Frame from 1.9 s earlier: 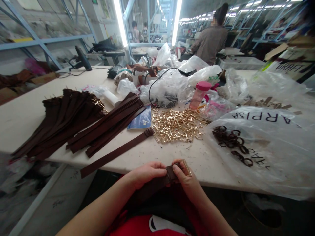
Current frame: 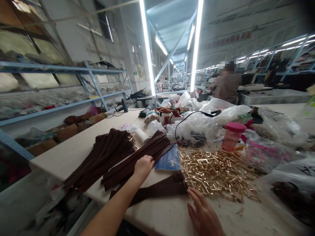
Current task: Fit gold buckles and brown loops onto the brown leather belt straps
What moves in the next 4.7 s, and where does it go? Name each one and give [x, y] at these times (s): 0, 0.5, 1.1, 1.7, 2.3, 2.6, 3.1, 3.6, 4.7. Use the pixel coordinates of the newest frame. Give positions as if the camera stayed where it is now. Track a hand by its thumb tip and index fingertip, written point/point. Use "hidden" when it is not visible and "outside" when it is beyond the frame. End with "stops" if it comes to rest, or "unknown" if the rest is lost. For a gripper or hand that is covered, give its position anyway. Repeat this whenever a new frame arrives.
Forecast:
brown leather belt strap: hidden [141, 160] [177, 196] outside outside outside outside [204, 230] outside
brown leather loop: hidden hidden hidden [314, 218] [249, 229] outside outside hidden hidden
gold buckle: hidden hidden hidden hidden hidden hidden hidden [236, 193] [227, 234]
left hand: [153, 164]/[152, 163] [150, 156]/[148, 153] [175, 206]/[171, 200] outside outside outside outside/[214, 229] [210, 224]/[213, 227] outside
right hand: [191, 205]/[187, 192] [192, 203]/[186, 191] [214, 200]/[215, 190] outside/[314, 221] [251, 231]/[239, 220] outside/[220, 221] outside [238, 195]/[238, 198] outside/[220, 229]

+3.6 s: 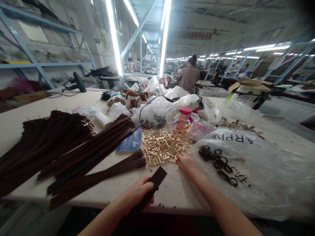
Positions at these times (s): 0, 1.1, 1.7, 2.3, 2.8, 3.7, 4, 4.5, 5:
brown leather belt strap: [149, 190] [152, 202] [151, 200] [151, 204] [151, 205] [150, 208] [149, 209] [152, 211] [152, 212]
gold buckle: [177, 159] [163, 187] [155, 193] [154, 201] [151, 203] [153, 206] stops
left hand: [154, 185]/[156, 186] [161, 197]/[161, 200] [158, 199]/[158, 201] [157, 204]/[159, 205] [155, 212]/[158, 211] [155, 209]/[156, 211] [157, 208]/[156, 216] [158, 207]/[158, 220] [159, 213]/[158, 222]
right hand: [179, 160]/[178, 162] [163, 192]/[160, 185] [161, 192]/[159, 188] [161, 193]/[157, 190] [162, 194]/[162, 195] [156, 207]/[155, 197] [157, 205]/[157, 197] [160, 205]/[160, 198] [157, 204]/[155, 206]

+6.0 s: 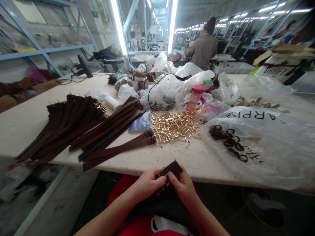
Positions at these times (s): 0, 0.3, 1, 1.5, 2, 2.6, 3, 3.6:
brown leather belt strap: [164, 177] [162, 178] [163, 165] [169, 163] [163, 170] stops
gold buckle: [164, 175] [167, 177] [168, 161] [171, 160] [168, 165] [167, 162] [166, 167] [167, 166]
brown leather loop: hidden hidden hidden hidden [226, 142] [177, 156] [173, 159] [174, 163]
left hand: [168, 179]/[168, 182] [171, 183]/[170, 185] [168, 165]/[163, 155] [173, 158]/[170, 161] [171, 162]/[167, 164] [167, 162]/[169, 162] [166, 165]/[168, 167] [164, 164]/[164, 155]
right hand: [170, 172]/[170, 168] [172, 171]/[168, 168] [173, 161]/[169, 156] [184, 155]/[179, 157] [227, 144]/[226, 144] [179, 157]/[178, 162] [175, 158]/[173, 155] [182, 155]/[172, 162]

